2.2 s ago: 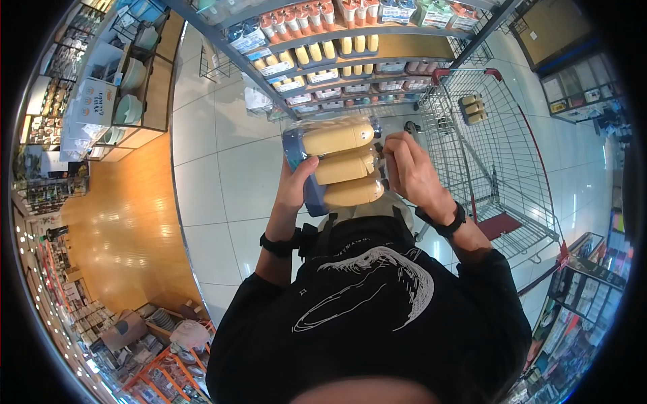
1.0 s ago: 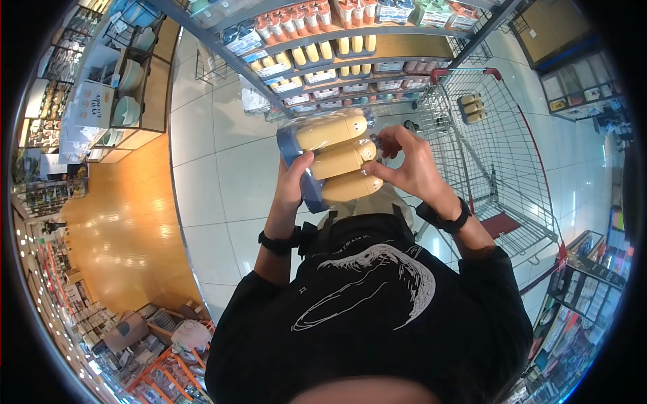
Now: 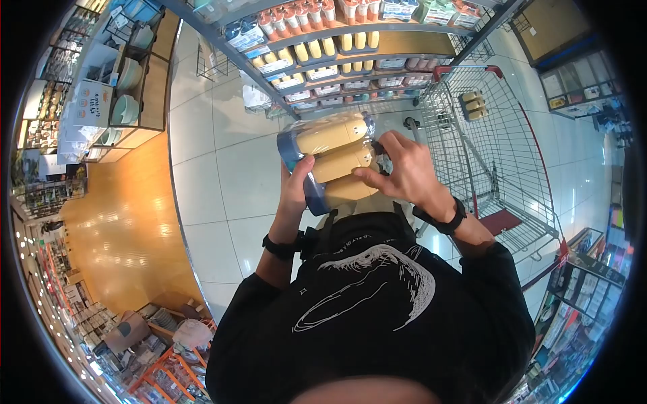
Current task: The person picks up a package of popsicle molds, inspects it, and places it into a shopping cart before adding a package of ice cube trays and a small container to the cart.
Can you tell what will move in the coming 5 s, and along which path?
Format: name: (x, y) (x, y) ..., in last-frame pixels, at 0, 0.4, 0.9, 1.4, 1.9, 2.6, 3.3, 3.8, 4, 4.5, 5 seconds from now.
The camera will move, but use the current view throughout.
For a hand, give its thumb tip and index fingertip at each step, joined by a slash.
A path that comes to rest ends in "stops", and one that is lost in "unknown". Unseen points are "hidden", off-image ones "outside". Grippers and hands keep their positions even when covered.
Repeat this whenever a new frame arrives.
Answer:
yellow popsicle mold pack with blue base: (331, 161) (330, 158) (352, 163) (365, 167) (356, 163) (355, 159) (367, 167) (368, 173) (372, 170) (400, 132) (452, 84)
left hand: (308, 157)/(308, 137) (308, 156)/(313, 136) (324, 151)/(342, 138) (340, 159)/(347, 142) (332, 157)/(328, 137) (318, 151)/(334, 133) unknown
right hand: (360, 173)/(384, 150) (359, 166)/(380, 139) (400, 163)/(410, 146) (403, 182)/(419, 157) (394, 179)/(416, 155) (405, 155)/(413, 150) (413, 172)/(422, 159) (426, 172)/(431, 167) (430, 172)/(436, 171) (448, 134)/(455, 127) (493, 94)/(497, 91)

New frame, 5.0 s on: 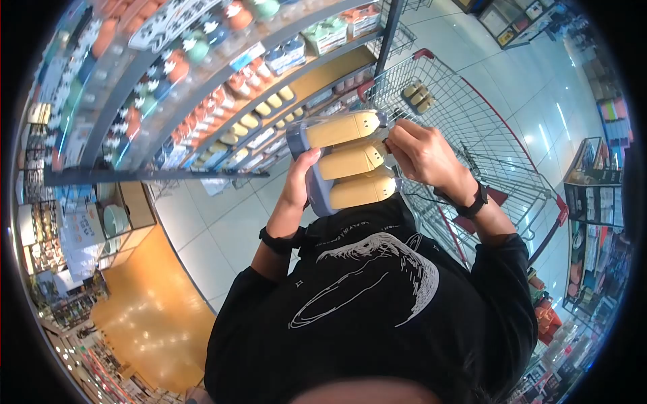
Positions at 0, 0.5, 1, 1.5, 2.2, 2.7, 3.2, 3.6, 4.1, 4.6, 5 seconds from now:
yellow popsicle mold pack with blue base: (343, 161) (418, 104) (435, 107) (435, 102) (440, 96) (438, 100) (435, 110) (436, 113) (432, 114) (429, 118) (429, 120)
left hand: (311, 150)/(327, 136) (394, 84)/(404, 81) (420, 89)/(428, 88) (424, 84)/(434, 84) (422, 73)/(432, 78) (420, 78)/(428, 78) (414, 85)/(424, 90) (419, 89)/(430, 97) (416, 89)/(426, 94) (413, 91)/(424, 97) (413, 92)/(424, 99)
right hand: (395, 148)/(396, 145) (463, 119)/(465, 111) (469, 136)/(475, 132) (468, 132)/(473, 127) (471, 134)/(481, 113) (472, 135)/(478, 117) (473, 144)/(476, 129) (471, 143)/(476, 132) (467, 145)/(471, 130) (467, 151)/(467, 140) (466, 149)/(467, 138)

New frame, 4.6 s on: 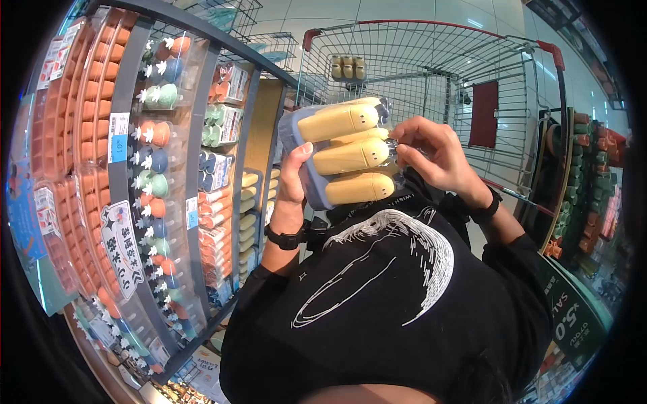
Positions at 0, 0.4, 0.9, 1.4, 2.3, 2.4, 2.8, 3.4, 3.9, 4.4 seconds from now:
yellow popsicle mold pack with blue base: (340, 155) (343, 155) (340, 154) (342, 155) (339, 164) (339, 164) (331, 160) (331, 139) (327, 149) (325, 149)
left hand: (305, 144)/(325, 125) (306, 143)/(326, 126) (304, 142)/(325, 125) (304, 143)/(327, 127) (300, 151)/(323, 130) (301, 151)/(323, 132) (293, 155)/(316, 130) (312, 143)/(321, 112) (308, 169)/(318, 127) (295, 171)/(309, 125)
right hand: (402, 151)/(394, 137) (400, 151)/(393, 135) (392, 154)/(383, 132) (399, 160)/(383, 134) (400, 166)/(393, 150) (400, 164)/(393, 149) (392, 156)/(383, 142) (363, 142)/(352, 84) (350, 142)/(353, 92) (349, 138)/(344, 91)

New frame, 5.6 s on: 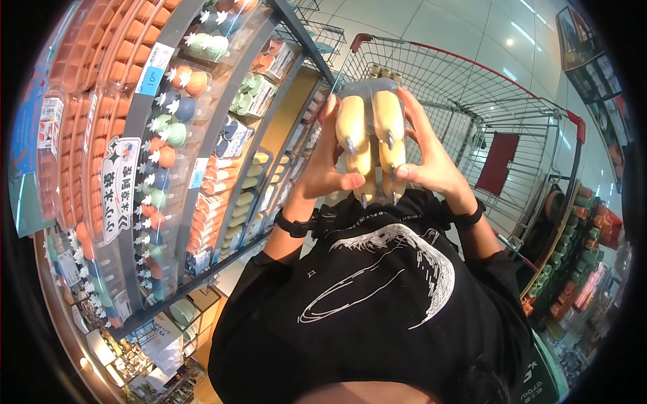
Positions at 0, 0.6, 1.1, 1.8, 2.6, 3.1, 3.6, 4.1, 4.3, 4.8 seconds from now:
yellow popsicle mold pack with blue base: (370, 139) (385, 133) (363, 128) (364, 115) (419, 109) (381, 99) (376, 98) stops
left hand: (360, 177)/(334, 97) (383, 201)/(344, 92) (356, 188)/(330, 88) (348, 164)/(323, 82) (420, 129)/(396, 103) (391, 124)/(379, 116) (377, 132)/(366, 123) (357, 139)/(351, 131) (332, 156)/(335, 156) (285, 235)/(288, 237)
right hand: (387, 174)/(401, 92) (393, 198)/(415, 92) (370, 185)/(393, 95) (431, 132)/(407, 111) (435, 109)/(430, 112) (384, 106)/(394, 91) (379, 106)/(394, 94) (382, 96)/(386, 99) (374, 105)/(373, 101) (260, 177)/(258, 158)

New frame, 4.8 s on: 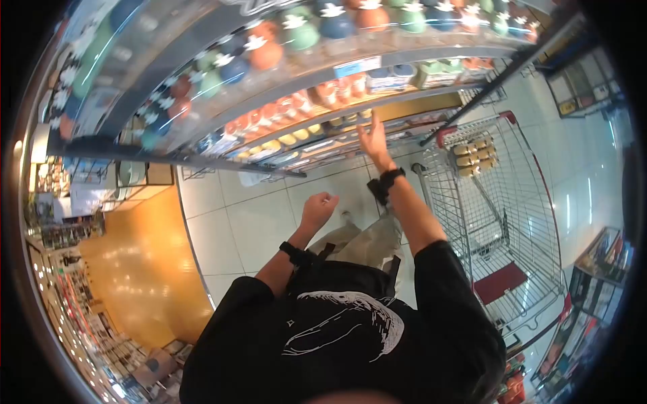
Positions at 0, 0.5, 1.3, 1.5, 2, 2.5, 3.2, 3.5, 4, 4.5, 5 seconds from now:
yellow popsicle mold pack with blue base: (350, 120) (350, 120) (372, 157) (374, 188) (411, 233) (483, 179) (436, 167) (443, 168) stops
left hand: (336, 198)/(333, 201) (317, 218)/(315, 218) (345, 187)/(332, 172) (361, 204)/(344, 156) (410, 226)/(415, 191) (453, 179)/(448, 153) (398, 218)/(395, 210) (403, 215)/(402, 208) (340, 218)/(338, 207) (287, 247)/(284, 238) (298, 242)/(297, 233)
right hand: (358, 127)/(372, 111) (358, 114)/(368, 104) (390, 162)/(396, 159) (396, 194)/(404, 192) (430, 240)/(452, 209) (499, 182)/(511, 184) (442, 174)/(457, 170) (455, 168)/(466, 161) (363, 191)/(372, 167) (309, 132)/(311, 122) (309, 144)/(311, 119)

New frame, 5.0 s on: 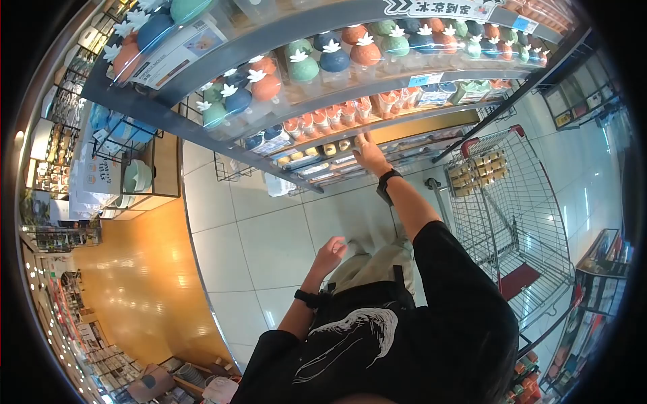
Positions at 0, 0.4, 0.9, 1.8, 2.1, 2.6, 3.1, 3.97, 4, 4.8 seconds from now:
yellow popsicle mold pack with blue base: (344, 146) (343, 150) (362, 167) (518, 203) (505, 196) stops
green popsicle mold pack: (471, 91) (471, 91) (471, 91) (471, 91) (471, 91) (471, 91) (471, 91) (483, 92) (485, 92) (512, 199)
left hand: (345, 246)/(342, 239) (351, 239)/(348, 233) (357, 227)/(356, 220) (496, 205)/(498, 195) (483, 207)/(481, 197) (498, 179)/(498, 172) (452, 143)/(447, 132) (450, 137)/(447, 131) (451, 136)/(448, 130) (512, 198)/(513, 189)
right hand: (353, 152)/(356, 128) (361, 161)/(355, 141) (383, 181)/(383, 160) (517, 206)/(529, 210) (508, 201)/(516, 202) (501, 185)/(510, 181) (479, 96)/(489, 81) (497, 93)/(504, 94) (498, 95)/(505, 96) (525, 210)/(531, 188)

